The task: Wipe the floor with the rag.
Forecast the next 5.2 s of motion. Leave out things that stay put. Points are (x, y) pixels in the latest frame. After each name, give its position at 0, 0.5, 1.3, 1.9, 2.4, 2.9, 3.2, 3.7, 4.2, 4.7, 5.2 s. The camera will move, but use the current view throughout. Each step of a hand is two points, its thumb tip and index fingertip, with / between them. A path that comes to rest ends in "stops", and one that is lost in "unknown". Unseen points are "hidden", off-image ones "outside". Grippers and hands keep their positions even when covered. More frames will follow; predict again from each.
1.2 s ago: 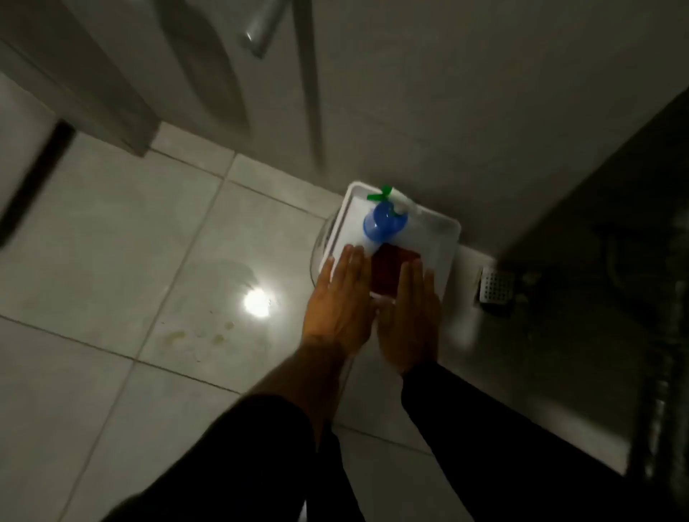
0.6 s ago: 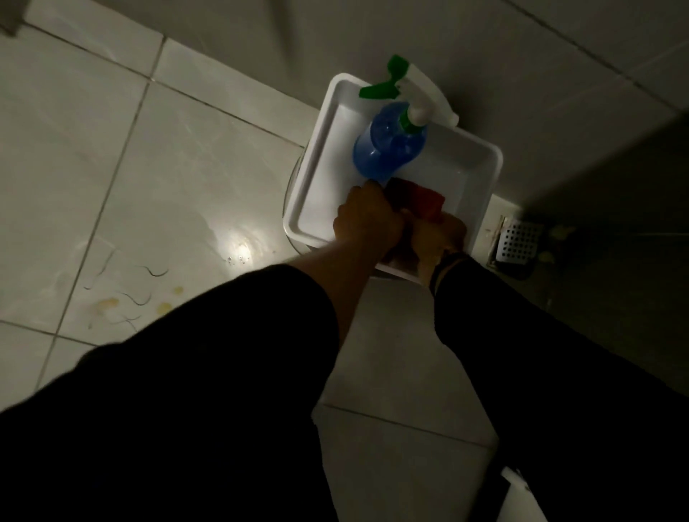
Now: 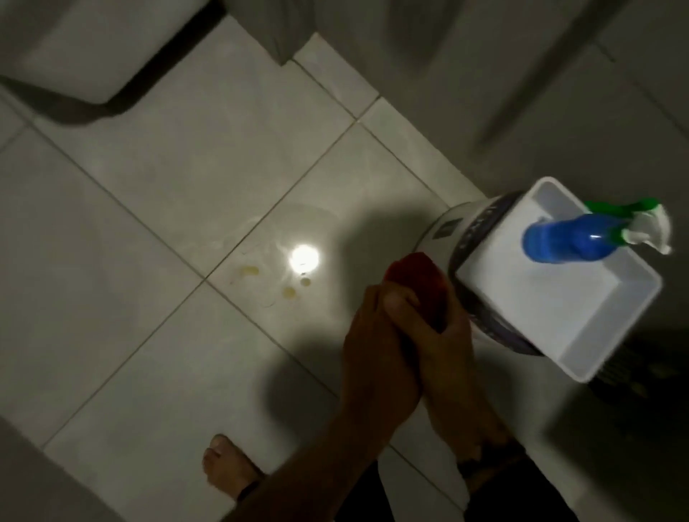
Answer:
red rag: (418, 288) (306, 229) (236, 296) (259, 287) (241, 295) (257, 232) (212, 273) (253, 238) (324, 277) (222, 232) (231, 264)
left hand: (424, 314)/(422, 301) (212, 304)/(190, 290) (209, 309)/(186, 293) stops
right hand: (382, 293)/(409, 263) (294, 236)/(301, 219) (231, 318)/(220, 299) (256, 310)/(247, 287) (233, 310)/(222, 288) (240, 252)/(236, 226) (212, 291)/(191, 273) (234, 258)/(235, 232) (311, 291)/(310, 264) (225, 242)/(218, 219) (219, 283)/(217, 257)

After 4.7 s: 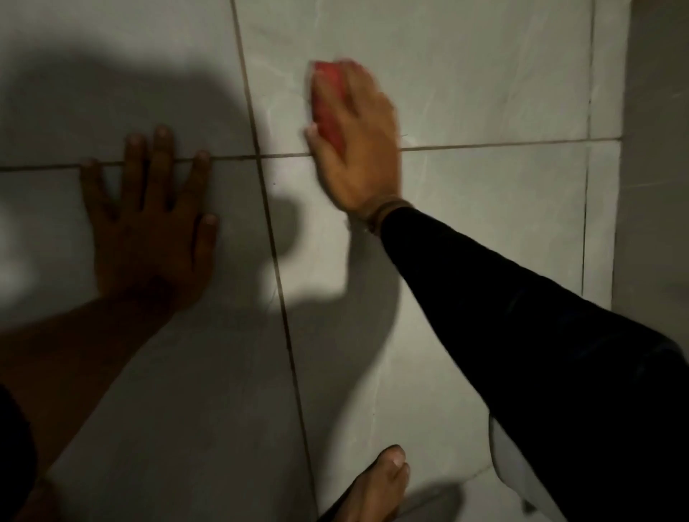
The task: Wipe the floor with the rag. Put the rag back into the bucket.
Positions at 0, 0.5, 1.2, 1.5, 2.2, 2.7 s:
red rag: (339, 108) (313, 172) (423, 167) (249, 330) outside outside
left hand: (205, 214)/(189, 147) (209, 212)/(193, 148) (207, 216)/(192, 152) (210, 235)/(194, 175) outside outside
right hand: (340, 127)/(359, 81) (274, 185)/(302, 138) (378, 177)/(407, 145) (227, 337)/(232, 292) outside outside

